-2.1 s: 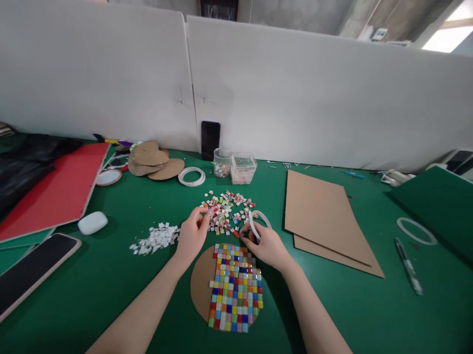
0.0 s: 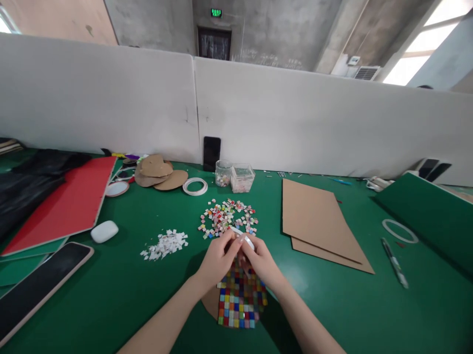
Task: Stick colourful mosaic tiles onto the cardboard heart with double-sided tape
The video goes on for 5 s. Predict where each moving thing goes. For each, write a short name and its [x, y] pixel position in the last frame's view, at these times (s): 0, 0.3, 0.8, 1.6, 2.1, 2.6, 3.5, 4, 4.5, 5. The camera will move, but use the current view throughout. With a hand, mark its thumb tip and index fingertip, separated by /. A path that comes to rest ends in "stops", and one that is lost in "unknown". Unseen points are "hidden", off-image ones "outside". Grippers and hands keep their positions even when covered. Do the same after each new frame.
white double-sided tape roll: [242, 241] [247, 241] [266, 241] [266, 242] [256, 243] [242, 248] [240, 245] stops
small mosaic tile: hidden hidden [241, 236] [240, 236] [226, 227] [229, 230] [228, 226] hidden hidden hidden
left hand: [241, 238]/[235, 252] [238, 235]/[233, 247] [243, 236]/[236, 250] [240, 237]/[236, 251] [228, 227]/[225, 244] [228, 224]/[230, 233] [230, 225]/[233, 233] [234, 227]/[239, 235] [236, 227]/[242, 238] [236, 228]/[241, 239]
right hand: [239, 237]/[239, 250] [249, 230]/[250, 246] [248, 232]/[250, 257] [242, 234]/[247, 256] [238, 242]/[240, 263] [246, 237]/[238, 264] [243, 237]/[240, 264] [242, 238]/[240, 263] [242, 242]/[243, 266] [241, 242]/[245, 265]

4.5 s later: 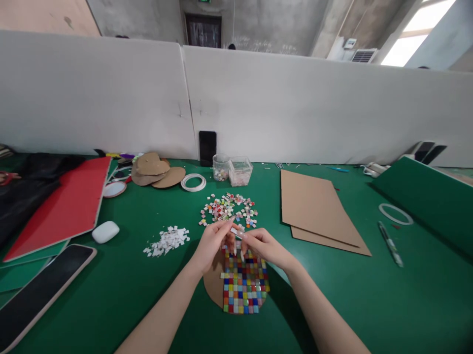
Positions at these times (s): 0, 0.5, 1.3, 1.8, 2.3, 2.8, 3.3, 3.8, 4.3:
left hand: [235, 219]/[242, 230] [235, 221]/[240, 230] [237, 226]/[239, 231] [236, 226]/[239, 232] [236, 225]/[240, 233] [236, 225]/[239, 234] [236, 226]/[239, 221] [229, 220]/[227, 210] [211, 210]/[207, 206]
right hand: [242, 234]/[244, 257] [241, 233]/[246, 255] [241, 234]/[244, 257] [241, 236]/[248, 260] [241, 233]/[247, 256] [242, 232]/[246, 255] [240, 232]/[244, 255] [232, 237]/[244, 252] [229, 247]/[243, 262]

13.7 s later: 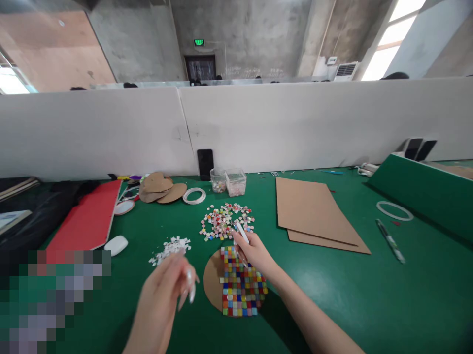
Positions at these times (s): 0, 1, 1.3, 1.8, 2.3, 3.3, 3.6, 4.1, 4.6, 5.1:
white double-sided tape roll: [242, 235] [234, 244] stops
left hand: [181, 260]/[188, 272] [222, 253]/[225, 264] [228, 261]/[232, 263] [231, 261]/[234, 263] [228, 259]/[233, 264] [228, 253]/[227, 266] [229, 248]/[229, 265] [231, 253]/[227, 263] stops
right hand: [233, 231]/[239, 250] [227, 240]/[232, 261] [230, 238]/[239, 259] [229, 238]/[238, 257] [229, 239]/[239, 258] [231, 239]/[236, 259] stops

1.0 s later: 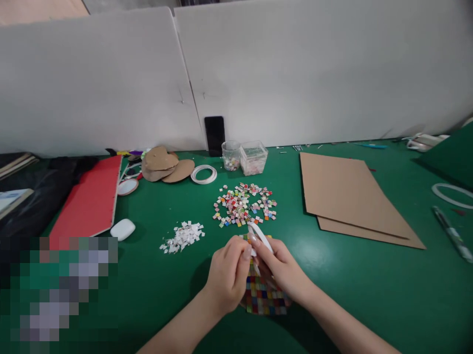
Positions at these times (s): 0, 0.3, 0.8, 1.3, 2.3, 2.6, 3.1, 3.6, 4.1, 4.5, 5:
left hand: [245, 251]/[250, 265] [254, 261]/[259, 264] [257, 262]/[260, 263] [253, 258]/[259, 263] [254, 252]/[254, 269] [255, 247]/[256, 267] [257, 252]/[252, 263] [261, 254]/[251, 266] [263, 253]/[253, 263] [263, 252]/[253, 259] [255, 245]/[249, 261]
right hand: [251, 236]/[258, 260] [256, 234]/[267, 258] [255, 234]/[267, 257] [254, 234]/[266, 256] [258, 235]/[263, 257] [257, 235]/[265, 257] [260, 234]/[266, 259] [259, 236]/[267, 264] [260, 234]/[268, 262] [260, 234]/[263, 259] [259, 236]/[263, 260]

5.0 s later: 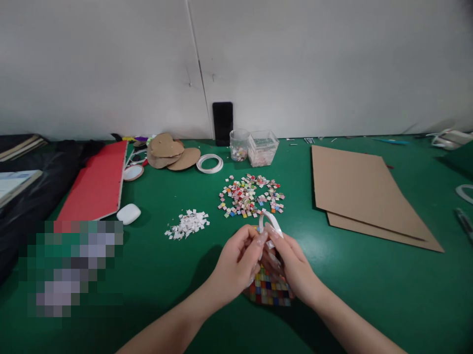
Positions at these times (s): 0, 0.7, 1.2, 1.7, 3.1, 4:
left hand: [264, 236]/[256, 252] [272, 246]/[261, 252] stops

